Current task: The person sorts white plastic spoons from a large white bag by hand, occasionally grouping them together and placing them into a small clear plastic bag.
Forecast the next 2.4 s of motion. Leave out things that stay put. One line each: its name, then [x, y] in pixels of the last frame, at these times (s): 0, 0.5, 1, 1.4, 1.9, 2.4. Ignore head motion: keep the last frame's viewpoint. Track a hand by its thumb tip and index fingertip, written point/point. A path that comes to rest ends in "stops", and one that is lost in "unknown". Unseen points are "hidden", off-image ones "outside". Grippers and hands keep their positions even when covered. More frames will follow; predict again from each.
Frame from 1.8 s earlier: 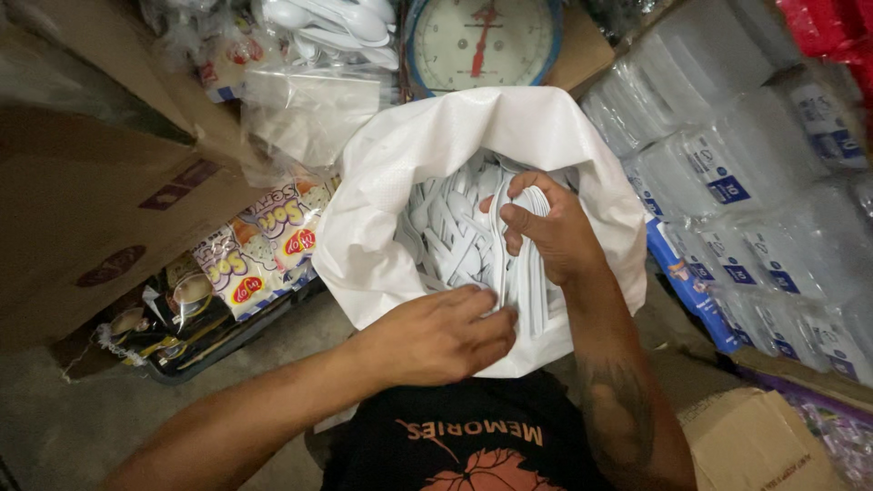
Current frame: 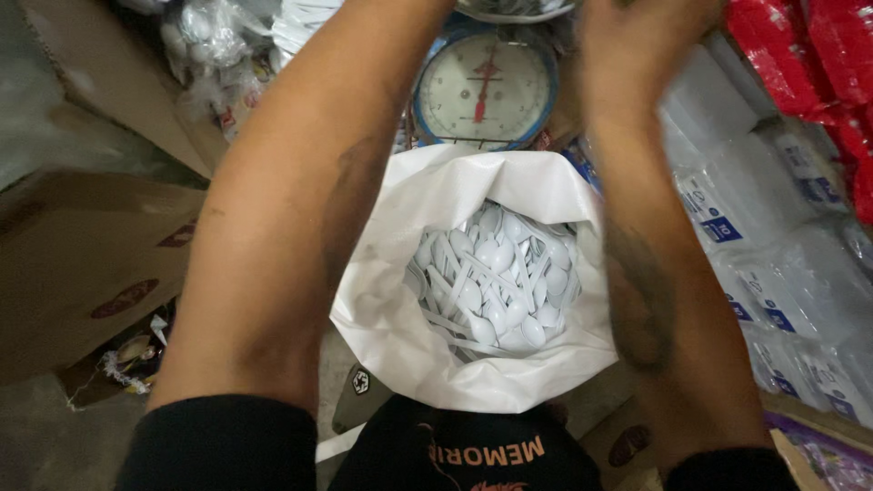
a few white plastic spoons: hidden hidden hidden hidden [467, 262] [466, 292]
white plastic spoon: hidden hidden hidden hidden [504, 287] [557, 277]

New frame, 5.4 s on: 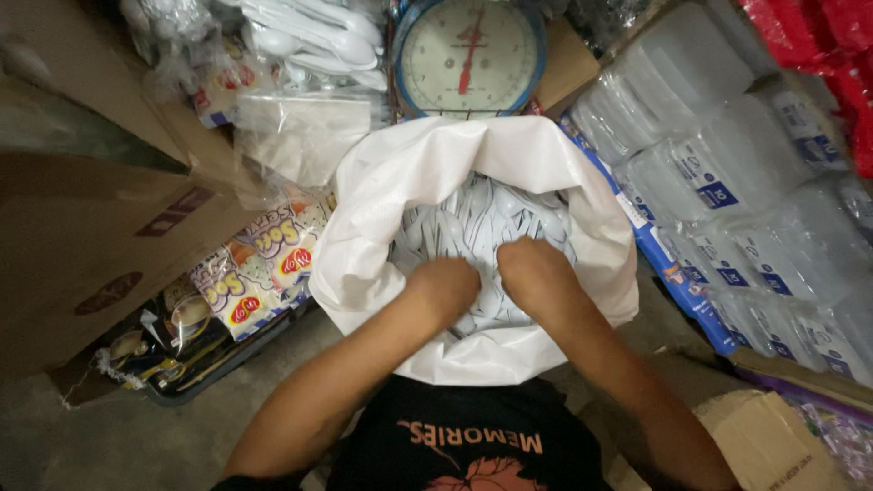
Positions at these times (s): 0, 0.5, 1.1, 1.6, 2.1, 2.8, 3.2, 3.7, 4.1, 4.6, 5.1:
clear plastic bag filled with white spoons: hidden outside [502, 263] [499, 261] [516, 277] [495, 247] [485, 237] [490, 258] [492, 263] [506, 255] [509, 271]
left hand: [469, 298]/[465, 296] outside [457, 177]/[448, 156] [439, 241]/[436, 218] [444, 267]/[423, 240] [492, 308]/[440, 205] [484, 293]/[445, 197] [480, 315]/[452, 231] [474, 301]/[447, 230] [472, 291]/[462, 237] [481, 303]/[476, 252]
right hand: [503, 269]/[502, 269] outside [633, 199]/[628, 188] [590, 238]/[583, 217] [651, 260]/[637, 241] [566, 195]/[555, 199] [502, 298]/[538, 213] [505, 282]/[510, 242] [539, 264]/[558, 232] [564, 254]/[560, 275] [511, 269]/[500, 262]

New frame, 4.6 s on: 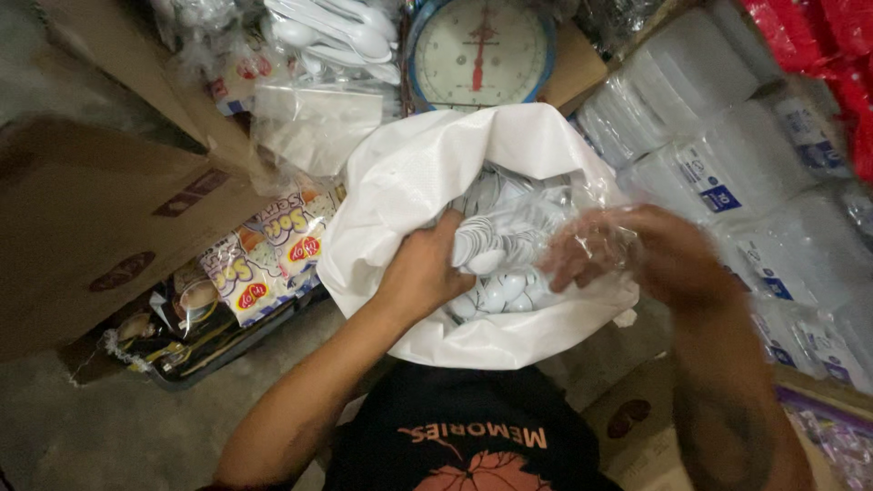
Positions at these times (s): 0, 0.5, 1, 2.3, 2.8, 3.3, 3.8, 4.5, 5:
clear plastic bag filled with white spoons: [505, 245] [507, 262] [513, 259] [500, 260] [474, 296] [456, 269] [463, 264] [488, 242] [463, 260]
left hand: [472, 282]/[462, 228] [480, 294]/[476, 244] [486, 287]/[479, 240] [451, 253]/[460, 231] [483, 343]/[488, 284] [513, 271]/[531, 254] [444, 234]/[454, 224] [521, 245]/[512, 202] [530, 199]/[526, 161]
right hand: [561, 244]/[558, 265] [510, 259]/[499, 253] [525, 251]/[530, 256] [589, 304]/[589, 254] [471, 356]/[457, 306] [457, 264]/[466, 226] [458, 306]/[490, 195] [511, 302]/[480, 273] [614, 235]/[611, 258]

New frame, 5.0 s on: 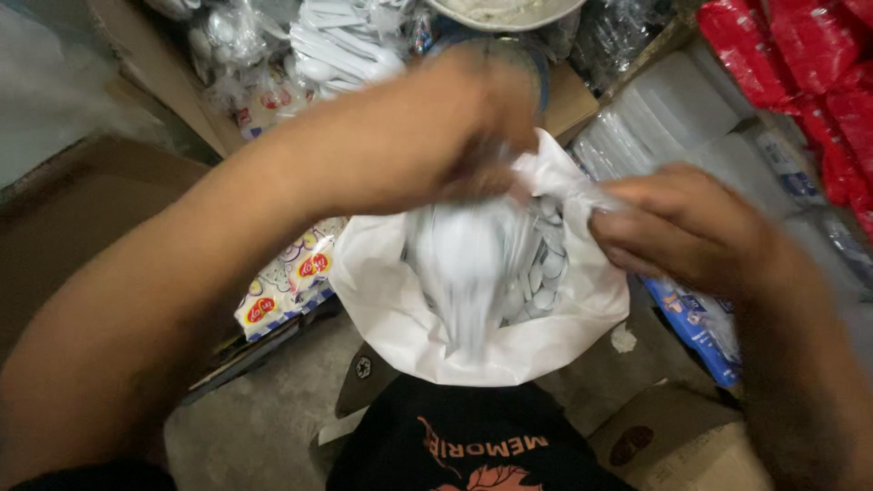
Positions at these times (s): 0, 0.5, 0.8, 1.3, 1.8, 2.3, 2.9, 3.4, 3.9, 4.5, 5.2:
clear plastic bag filled with white spoons: [471, 259] [495, 252] [486, 218] [495, 240] [501, 246] [506, 226] [503, 226] [493, 229] [491, 235] [511, 237] [510, 247]
left hand: [531, 201]/[527, 169] [532, 188]/[534, 188] [473, 215]/[480, 212] [496, 259]/[506, 249] [494, 257]/[503, 249] [499, 205]/[504, 193] [505, 208]/[494, 191] [494, 188]/[483, 185] [499, 194]/[499, 187] [509, 238]/[518, 218] [486, 225]/[489, 197]
right hand: [604, 243]/[602, 266] [580, 81]/[585, 121] [538, 168]/[535, 174] [503, 225]/[496, 193] [514, 210]/[523, 213] [507, 235]/[522, 208] [516, 216]/[528, 208] [508, 218]/[508, 187] [506, 197]/[509, 196] [506, 221]/[529, 214] [561, 198]/[552, 202]

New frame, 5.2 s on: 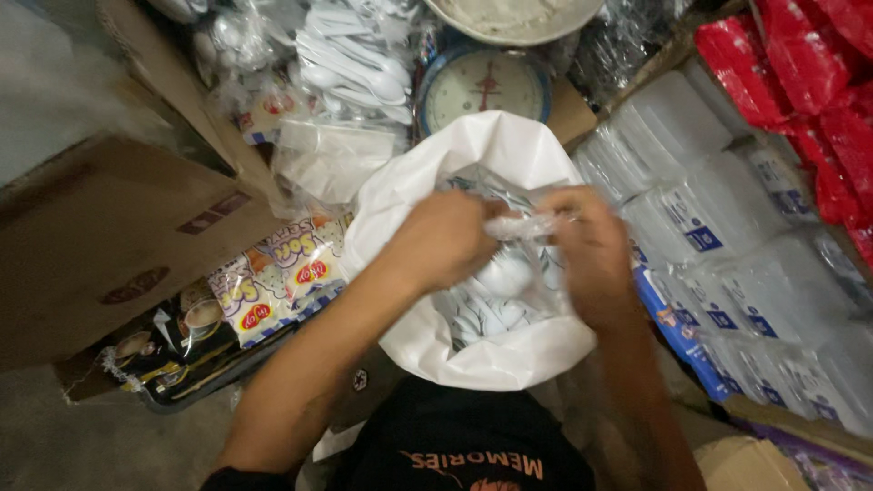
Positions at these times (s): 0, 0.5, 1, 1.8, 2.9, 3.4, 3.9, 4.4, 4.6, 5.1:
empty clear plastic bag: hidden [345, 172] [345, 172] [509, 232] [473, 313] [488, 253] [497, 237] [492, 209] [542, 213] [536, 191]
left hand: [483, 241]/[485, 213] [307, 46]/[299, 16] [299, 71]/[301, 76] [419, 212]/[407, 192] [470, 311]/[451, 328] [463, 276]/[454, 247] [472, 212]/[452, 180] [467, 169]/[446, 140] [499, 251]/[498, 196] [492, 210]/[497, 172]
right hand: [557, 215]/[548, 219] [552, 256]/[548, 255] [500, 259]/[500, 255] [605, 218]/[587, 221] [476, 333]/[490, 318] [539, 246]/[524, 239] [542, 250]/[542, 256] [544, 231]/[539, 215] [580, 167]/[588, 165] [570, 165]/[588, 180]

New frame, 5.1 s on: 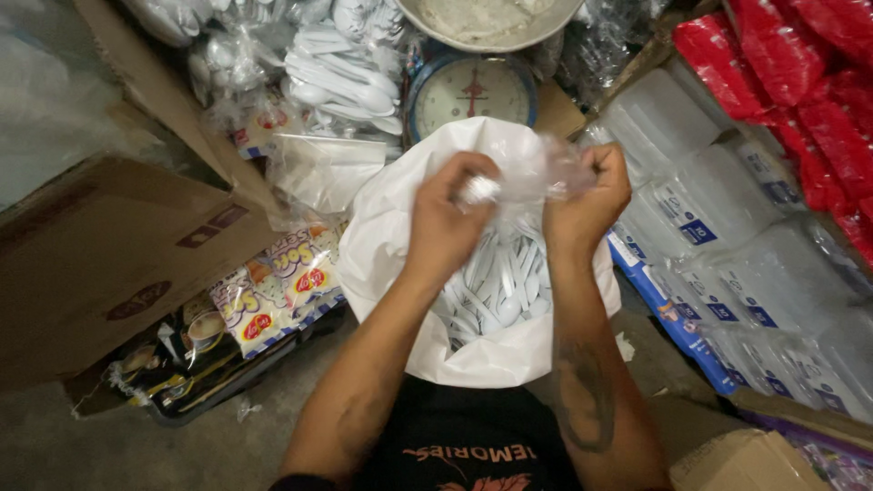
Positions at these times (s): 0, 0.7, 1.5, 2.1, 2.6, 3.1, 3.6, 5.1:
empty clear plastic bag: [525, 180] [552, 141] [515, 16] hidden hidden hidden hidden hidden
left hand: [482, 201]/[485, 162] [535, 193]/[559, 166] [491, 19]/[454, 22] [447, 246]/[449, 235] [438, 210]/[432, 197] [439, 222]/[425, 205] [441, 222]/[423, 199] [447, 217]/[411, 178]
right hand: [558, 153]/[577, 167] [621, 128]/[536, 96] [508, 243]/[498, 227] [501, 264]/[494, 256] [502, 232]/[495, 222] [463, 230]/[487, 214] [452, 235]/[474, 220] [431, 238]/[444, 225]

